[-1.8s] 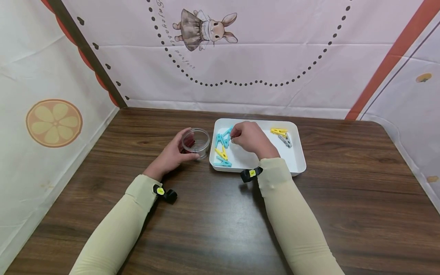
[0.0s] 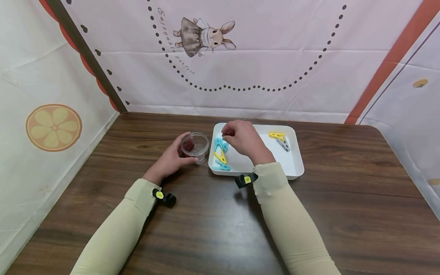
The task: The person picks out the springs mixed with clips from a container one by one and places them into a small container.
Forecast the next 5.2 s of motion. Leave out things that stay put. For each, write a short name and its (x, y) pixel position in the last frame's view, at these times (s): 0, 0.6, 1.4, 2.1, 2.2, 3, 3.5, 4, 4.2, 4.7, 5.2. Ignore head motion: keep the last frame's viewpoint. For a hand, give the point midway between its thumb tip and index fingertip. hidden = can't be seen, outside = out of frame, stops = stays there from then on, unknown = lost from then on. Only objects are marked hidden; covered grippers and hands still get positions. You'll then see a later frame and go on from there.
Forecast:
small dark metal spring: (223, 135) (220, 136) (213, 134) (207, 135) (206, 136) (201, 140) (199, 144) (194, 151) stops
right hand: (220, 137) (216, 136) (208, 134) (203, 136) (202, 137) (197, 142) stops

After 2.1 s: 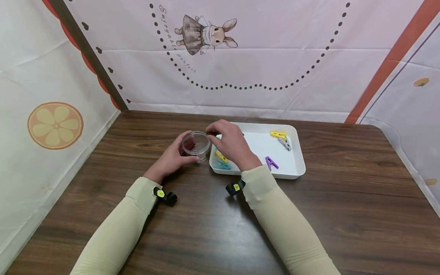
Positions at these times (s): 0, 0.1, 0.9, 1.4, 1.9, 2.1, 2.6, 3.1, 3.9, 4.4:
small dark metal spring: (208, 134) (208, 134) (203, 139) (200, 142) (195, 149) stops
right hand: (204, 135) (203, 135) (198, 140) (197, 143) (196, 143) (196, 144) (196, 144) (197, 142) (201, 137) (205, 132)

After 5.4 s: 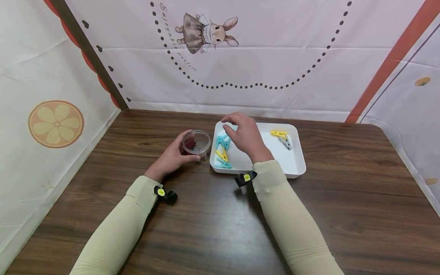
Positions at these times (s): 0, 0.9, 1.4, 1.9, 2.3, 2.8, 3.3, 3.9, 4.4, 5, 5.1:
right hand: (220, 124) (227, 123) (229, 125) (230, 128) (232, 131) (233, 134) (233, 138) (240, 138) (239, 142) stops

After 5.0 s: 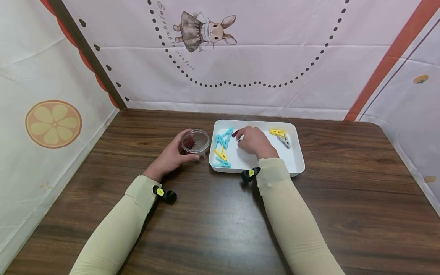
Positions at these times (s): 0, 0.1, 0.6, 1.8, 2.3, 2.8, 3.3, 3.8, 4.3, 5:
reddish-brown coil spring: (239, 140) (239, 140) (238, 136) (238, 131) (237, 128) (236, 127) (234, 127) (233, 127) (231, 127) (229, 128)
right hand: (236, 142) (235, 142) (234, 138) (233, 132) (230, 130) (228, 129) (227, 128) (224, 128) (222, 127) (219, 128)

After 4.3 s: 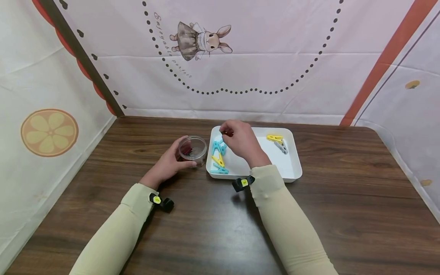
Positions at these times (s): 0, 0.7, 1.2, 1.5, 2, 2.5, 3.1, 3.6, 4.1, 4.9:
reddish-brown coil spring: (228, 133) (226, 134) (225, 134) (223, 134) (222, 134) (219, 135) (215, 137) (213, 138) (211, 139) (209, 140)
right hand: (219, 133) (216, 135) (216, 134) (215, 134) (213, 135) (210, 136) (206, 138) (204, 139) (202, 140) (200, 141)

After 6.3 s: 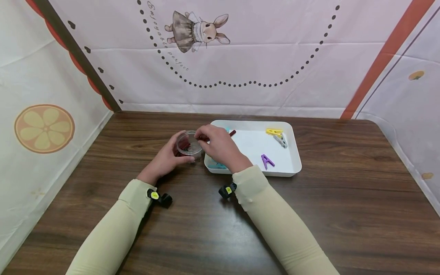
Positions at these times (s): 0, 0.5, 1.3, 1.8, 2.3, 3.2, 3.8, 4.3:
reddish-brown coil spring: (202, 139) (188, 145) stops
right hand: (194, 140) (194, 141) (194, 140) (196, 138) (197, 136) (202, 132) (207, 131) (210, 132)

